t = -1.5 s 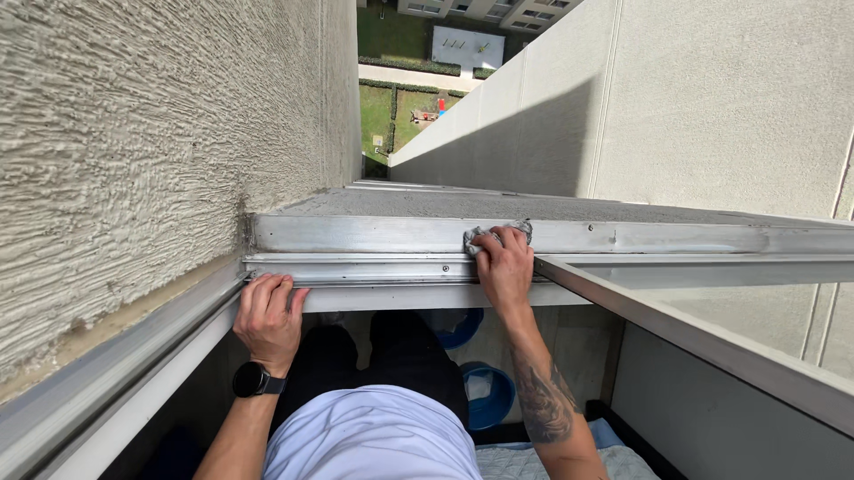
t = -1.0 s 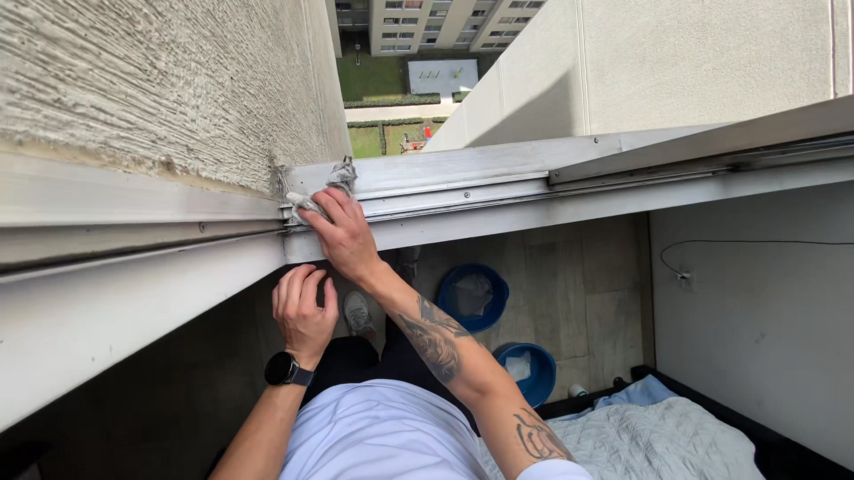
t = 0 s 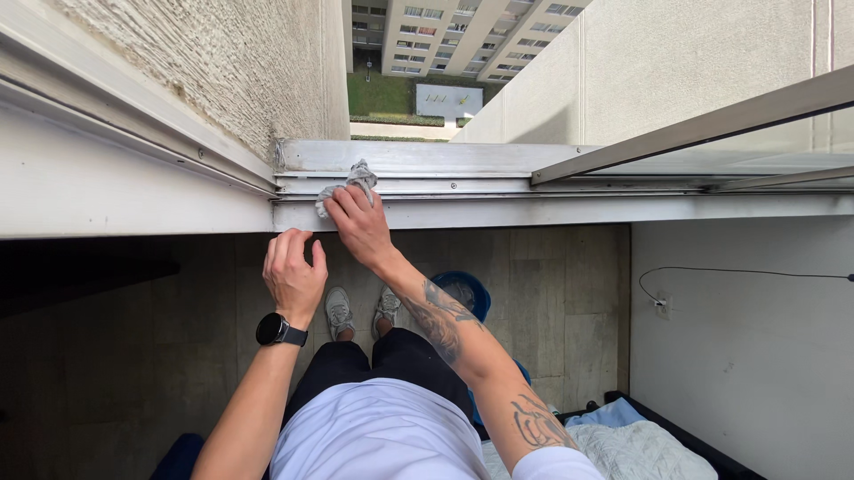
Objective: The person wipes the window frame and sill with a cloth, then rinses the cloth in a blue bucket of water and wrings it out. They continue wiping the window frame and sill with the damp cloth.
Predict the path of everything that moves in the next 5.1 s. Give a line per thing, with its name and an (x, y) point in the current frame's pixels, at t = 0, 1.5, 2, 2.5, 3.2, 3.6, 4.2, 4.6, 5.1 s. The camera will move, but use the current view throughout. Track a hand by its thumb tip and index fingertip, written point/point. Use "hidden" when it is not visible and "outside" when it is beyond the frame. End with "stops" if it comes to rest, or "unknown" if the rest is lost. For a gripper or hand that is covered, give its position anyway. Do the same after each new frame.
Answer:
white-grey cleaning cloth: (350, 187) (440, 213) (597, 206) (570, 191) (656, 190) (563, 196) (588, 200) (586, 199) (690, 193)
left hand: (315, 243)/(311, 235) (298, 301)/(299, 297) (426, 285)/(425, 280) (585, 199)/(568, 183) (638, 159)/(627, 150) (634, 160)/(615, 155) (558, 212)/(559, 203) (550, 219)/(561, 204) (578, 264)/(576, 249)
right hand: (332, 206)/(325, 201) (428, 207)/(460, 204) (587, 207)/(617, 200) (560, 195)/(578, 191) (646, 199)/(660, 190) (540, 216)/(556, 190) (593, 206)/(590, 195) (563, 205)/(554, 191) (671, 201)/(670, 188)

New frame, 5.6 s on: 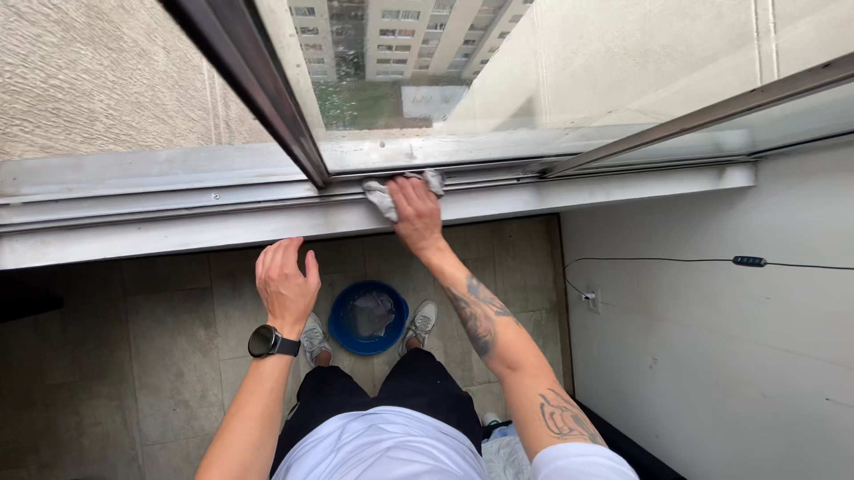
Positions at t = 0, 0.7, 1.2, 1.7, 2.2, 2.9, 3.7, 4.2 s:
white-grey cleaning cloth: (398, 192) (396, 193) (485, 187) (445, 188) (400, 195) (505, 183) (341, 209) (458, 203)
left hand: (308, 254)/(302, 241) (312, 259)/(300, 246) (262, 311)/(247, 301) (300, 271)/(287, 259) (240, 320)/(224, 312) (285, 295)/(272, 287) (252, 274)/(236, 265) (433, 222)/(423, 205)
right hand: (399, 200)/(386, 180) (381, 199)/(371, 183) (445, 188)/(446, 179) (436, 190)/(432, 176) (360, 202)/(361, 187) (474, 196)/(476, 174) (276, 204)/(261, 193) (505, 195)/(496, 185)

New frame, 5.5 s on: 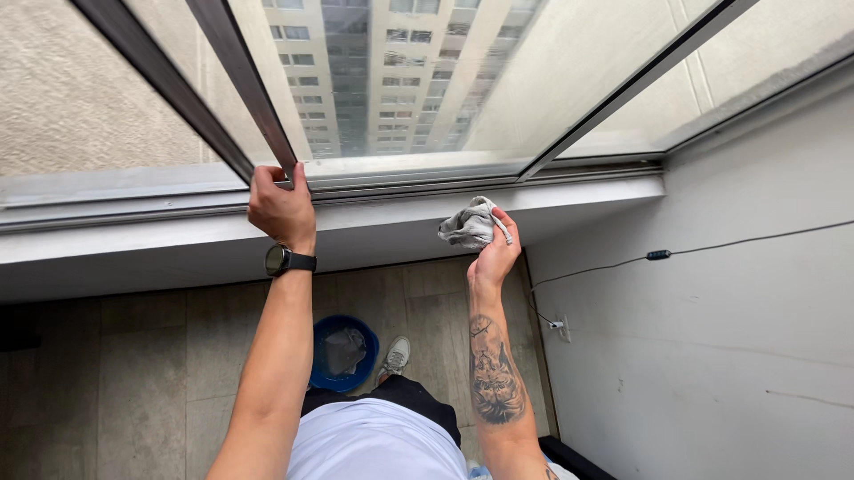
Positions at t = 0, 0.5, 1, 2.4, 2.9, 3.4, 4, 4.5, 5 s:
white-grey cleaning cloth: (470, 224) (339, 244) (355, 248) (286, 326) (335, 368) (346, 351) (342, 346) stops
sliding glass window pane: (447, 83) (188, 99) (44, 117) (44, 117) hidden hidden hidden hidden hidden
left hand: (298, 166)/(279, 174) (116, 194)/(114, 204) (274, 159)/(243, 160) (330, 348)/(330, 337) (333, 349)/(330, 356) (330, 343)/(326, 350) (333, 357)/(335, 353) (330, 353)/(334, 344) (336, 350)/(340, 344)
right hand: (494, 226)/(496, 209) (417, 229)/(417, 211) (426, 230)/(425, 212) (398, 344)/(406, 335) (383, 365)/(381, 366) (346, 365)/(351, 364) (342, 355)/(353, 346) (348, 356)/(352, 353) (356, 357)/(356, 357)

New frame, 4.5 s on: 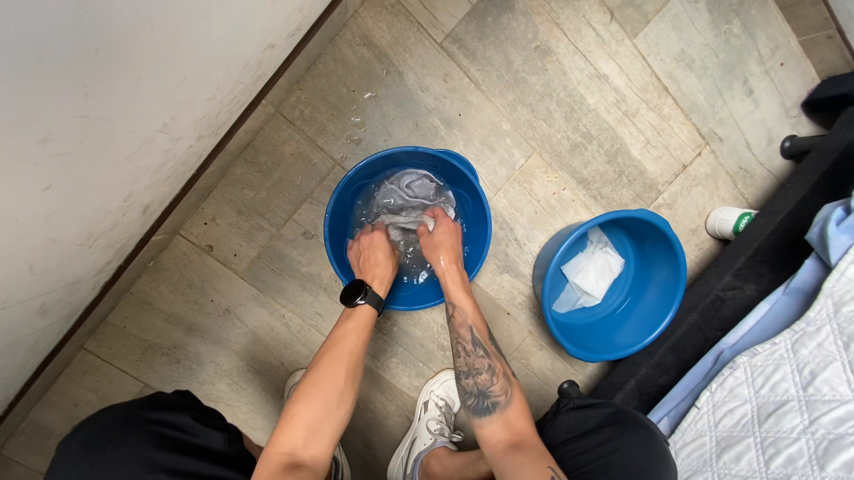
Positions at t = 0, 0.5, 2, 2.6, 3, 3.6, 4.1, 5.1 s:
white-grey cleaning cloth: (406, 224) (408, 217) (395, 258) (395, 250) stops
lavender cloth: (415, 188) (415, 188) (420, 193) (408, 195) (413, 208) (406, 217) (417, 204) (411, 172)
left hand: (390, 246)/(383, 228) (396, 236)/(393, 221) (395, 248)/(398, 237) (366, 206)/(374, 209) (419, 225)/(423, 214) (404, 206)/(387, 195) (400, 190)/(406, 199) (402, 170)/(391, 153)
right hand: (421, 226)/(424, 217) (439, 219)/(438, 218) (402, 194)/(409, 172) (437, 207)/(438, 201) (425, 195)/(420, 206) (430, 190)/(431, 196) (425, 201)/(421, 197) (426, 187)/(456, 155)

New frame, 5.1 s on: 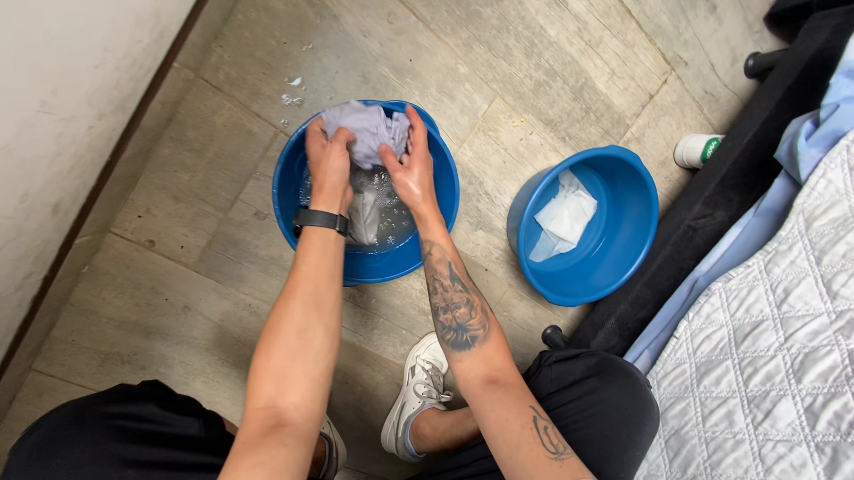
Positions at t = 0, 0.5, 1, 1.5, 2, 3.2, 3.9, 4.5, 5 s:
white-grey cleaning cloth: (366, 213) (366, 213) (366, 195) (375, 208) (363, 187) (363, 203) (370, 194) (365, 182) (364, 179)
lavender cloth: (364, 132) (364, 107) (356, 107) stops
left hand: (353, 131)/(339, 113) (349, 101)/(334, 80) (361, 206)/(343, 205) (360, 204)/(364, 205) (364, 182)/(361, 179) (357, 190)/(350, 185) (362, 185)/(356, 174) (339, 201)/(342, 189) (337, 203)/(339, 195)
right hand: (381, 147)/(410, 106) (379, 145)/(402, 133) (380, 191)/(379, 186) (365, 187)/(367, 185) (382, 185)/(378, 173) (374, 197)/(360, 185) (379, 174)/(372, 179) (349, 199)/(358, 170) (364, 173)/(364, 167)

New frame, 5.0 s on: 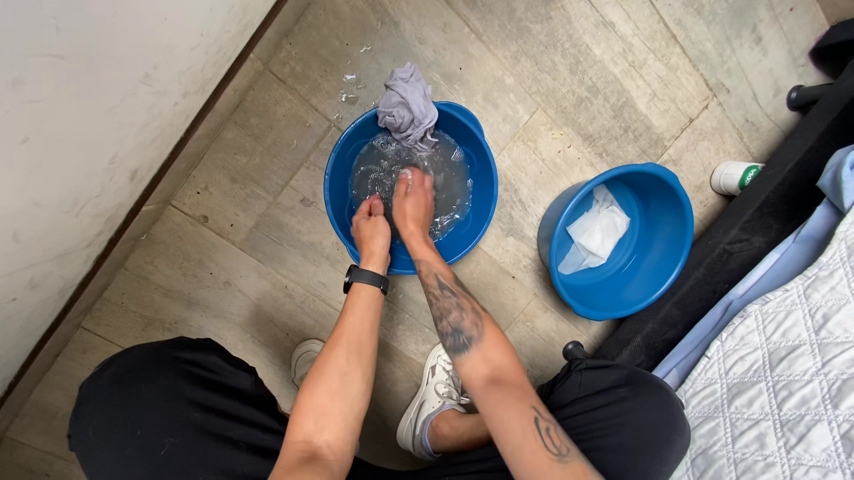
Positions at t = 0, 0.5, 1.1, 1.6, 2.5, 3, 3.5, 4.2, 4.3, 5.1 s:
white-grey cleaning cloth: (407, 177) (421, 198) (419, 195) (428, 219) hidden hidden hidden hidden hidden hidden
left hand: (375, 200)/(377, 194) (406, 165)/(415, 147) (425, 193)/(418, 182) (404, 217)/(397, 206) unknown
right hand: (404, 174)/(404, 169) (421, 207)/(409, 204) (441, 173)/(427, 177) (482, 207)/(484, 190) unknown

